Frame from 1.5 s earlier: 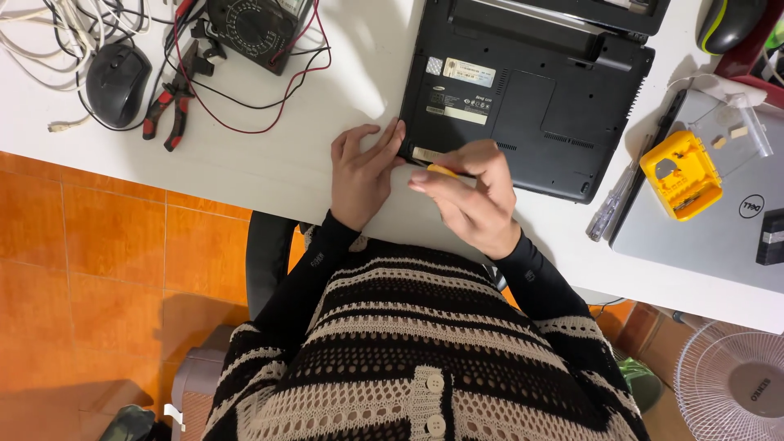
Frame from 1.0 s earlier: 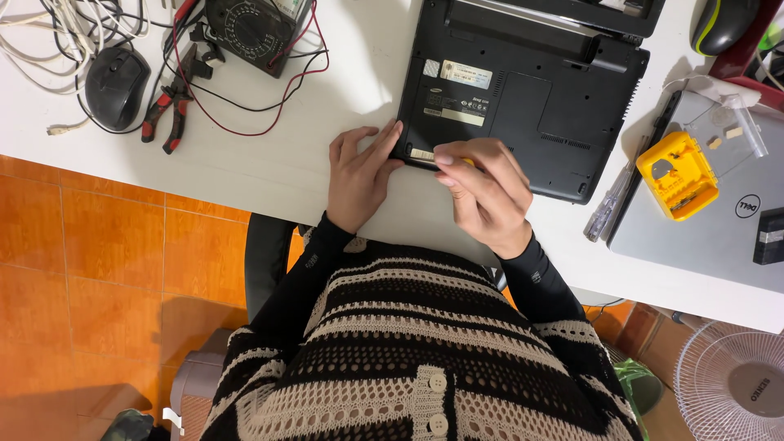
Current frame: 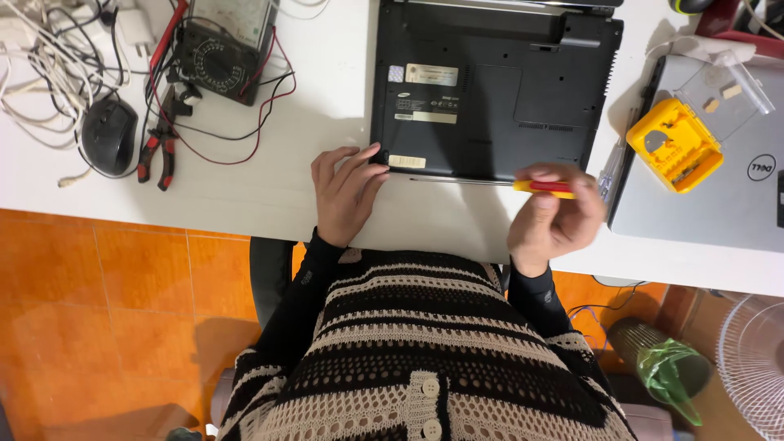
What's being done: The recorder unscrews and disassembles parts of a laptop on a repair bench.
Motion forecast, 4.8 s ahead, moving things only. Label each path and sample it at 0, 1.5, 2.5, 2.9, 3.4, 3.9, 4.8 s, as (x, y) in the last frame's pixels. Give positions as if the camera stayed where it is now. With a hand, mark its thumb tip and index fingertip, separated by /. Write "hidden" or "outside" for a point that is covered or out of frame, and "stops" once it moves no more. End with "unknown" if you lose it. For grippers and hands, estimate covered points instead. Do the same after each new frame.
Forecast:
yellow and red screwdriver: (527, 186) (509, 9) (488, 11) (486, 15) (442, 18) (409, 34) (407, 33)
left hand: (387, 176)/(383, 170) (380, 58)/(370, 48) (381, 62)/(373, 52) (384, 62)/(377, 52) (387, 70)/(382, 61) (384, 85)/(382, 74) (379, 82)/(380, 73)
right hand: (539, 199)/(570, 180) (505, 4)/outside (474, 11)/outside (454, 21)/outside (428, 23)/outside (391, 43)/(400, 7) (387, 45)/(398, 9)

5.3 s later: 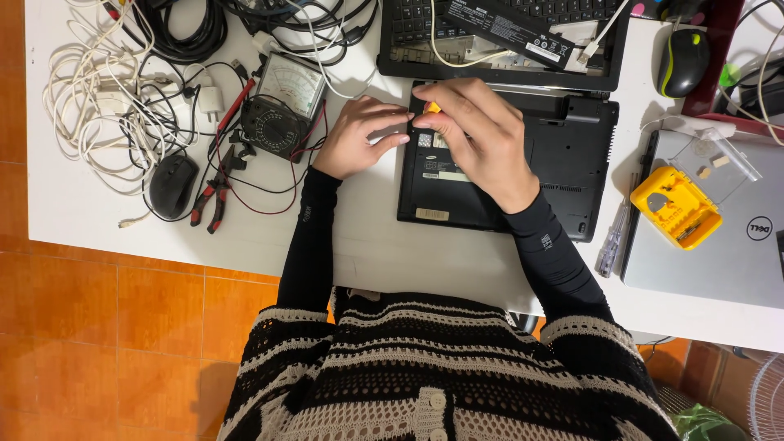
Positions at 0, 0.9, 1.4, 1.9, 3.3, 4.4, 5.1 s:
yellow and red screwdriver: (431, 108) (422, 111) (416, 116) (420, 115) (427, 114) (415, 113) (416, 113)
right hand: (416, 119)/(421, 91) (419, 114)/(412, 77) (413, 119)/(414, 89) (416, 118)/(404, 89) (413, 123)/(415, 104) (410, 121)/(403, 97) (412, 122)/(407, 101)

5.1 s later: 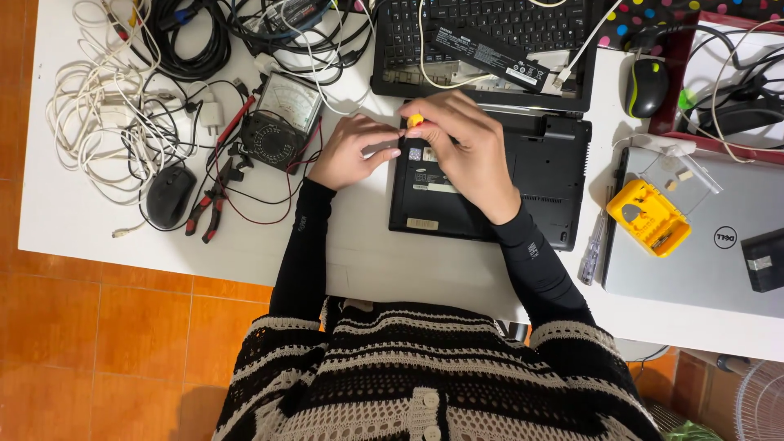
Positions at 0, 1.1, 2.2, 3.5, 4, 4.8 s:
yellow and red screwdriver: (413, 121) (414, 126) (418, 112) (430, 107) (428, 96) (429, 92)
left hand: (399, 155)/(401, 136) (405, 173)/(398, 120) (404, 174)/(395, 121) (404, 164)/(401, 114) (409, 153)/(410, 119) (408, 148)/(409, 117)
right hand: (409, 129)/(405, 110) (410, 134)/(400, 96) (412, 109)/(419, 89) (422, 116)/(423, 95) (422, 115)/(425, 80) (420, 120)/(431, 75)

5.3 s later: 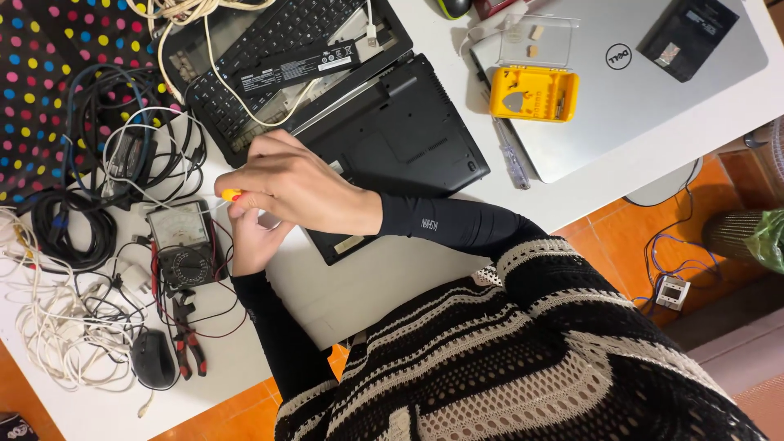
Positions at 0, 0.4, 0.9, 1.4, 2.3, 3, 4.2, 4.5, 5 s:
yellow and red screwdriver: (232, 195) (237, 196) (231, 209) (228, 215) (223, 227) (229, 222) (229, 225) (235, 227) (238, 227)
left hand: (298, 213)/(276, 186) (295, 213)/(279, 188) (297, 217)/(272, 184) (300, 217)/(270, 189) (279, 207)/(260, 196) (280, 209)/(262, 195) (283, 211)/(273, 199) (305, 219)/(270, 196) (314, 224)/(283, 202)
right hand: (238, 215)/(226, 198) (230, 216)/(231, 193) (236, 229)/(222, 209) (225, 227)/(198, 210) (223, 235)/(199, 229) (235, 230)/(220, 224) (230, 244)/(213, 229) (240, 233)/(214, 235) (234, 240)/(227, 234)

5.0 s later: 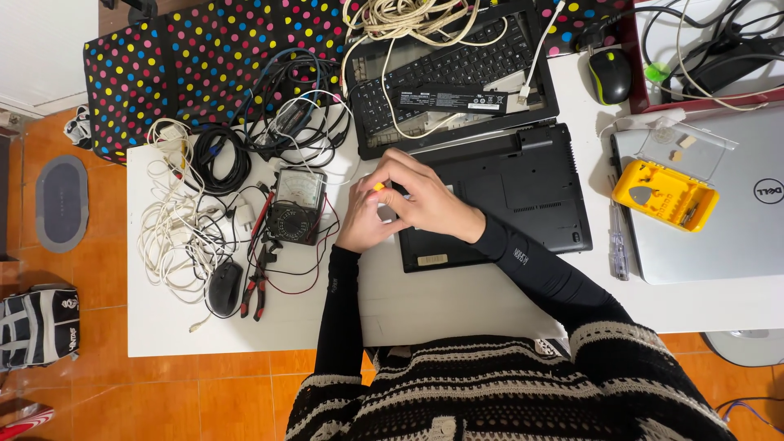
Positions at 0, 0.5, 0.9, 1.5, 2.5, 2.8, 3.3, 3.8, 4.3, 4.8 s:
yellow and red screwdriver: (380, 187) (382, 182) (378, 178) (383, 174) (379, 175) (375, 176) (375, 176) (423, 148) outside (732, 301)
left hand: (411, 221)/(396, 193) (412, 222)/(387, 171) (414, 222)/(390, 172) (414, 222)/(390, 172) (413, 225)/(391, 177) (411, 226)/(388, 179) (411, 228)/(389, 178) (408, 221)/(388, 168) (405, 211)/(399, 175) (406, 208)/(400, 174)
right hand: (372, 196)/(369, 189) (390, 185)/(366, 180) (378, 187)/(373, 174) (380, 183)/(367, 170) (368, 190)/(371, 172) (371, 184)/(361, 166) (369, 189)/(371, 172) (414, 163)/(421, 137) outside (750, 316)/(769, 324)

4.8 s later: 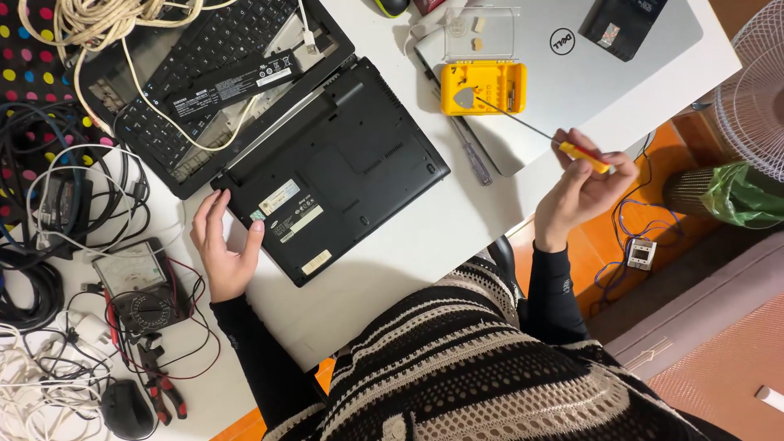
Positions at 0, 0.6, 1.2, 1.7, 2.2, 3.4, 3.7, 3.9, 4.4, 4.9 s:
yellow and red screwdriver: (571, 151) (557, 160) (541, 173) (592, 151) (629, 97) (598, 90) (590, 86) (591, 85) (580, 90) (555, 115)
left hand: (260, 224)/(227, 194) (261, 226)/(228, 197) (260, 226)/(228, 195) (260, 225)/(228, 195) (266, 229)/(235, 197) (241, 203)/(232, 187) (324, 193)/(312, 177) (337, 197)/(329, 181) stops
right hand: (586, 159)/(603, 155) (563, 170)/(561, 151) (532, 170)/(537, 161) (575, 148)/(583, 142) (659, 90)/(634, 98) (629, 86)/(603, 93) (618, 82)/(596, 88) (617, 81)/(600, 84) (585, 91)/(588, 85) (545, 112)/(551, 106)

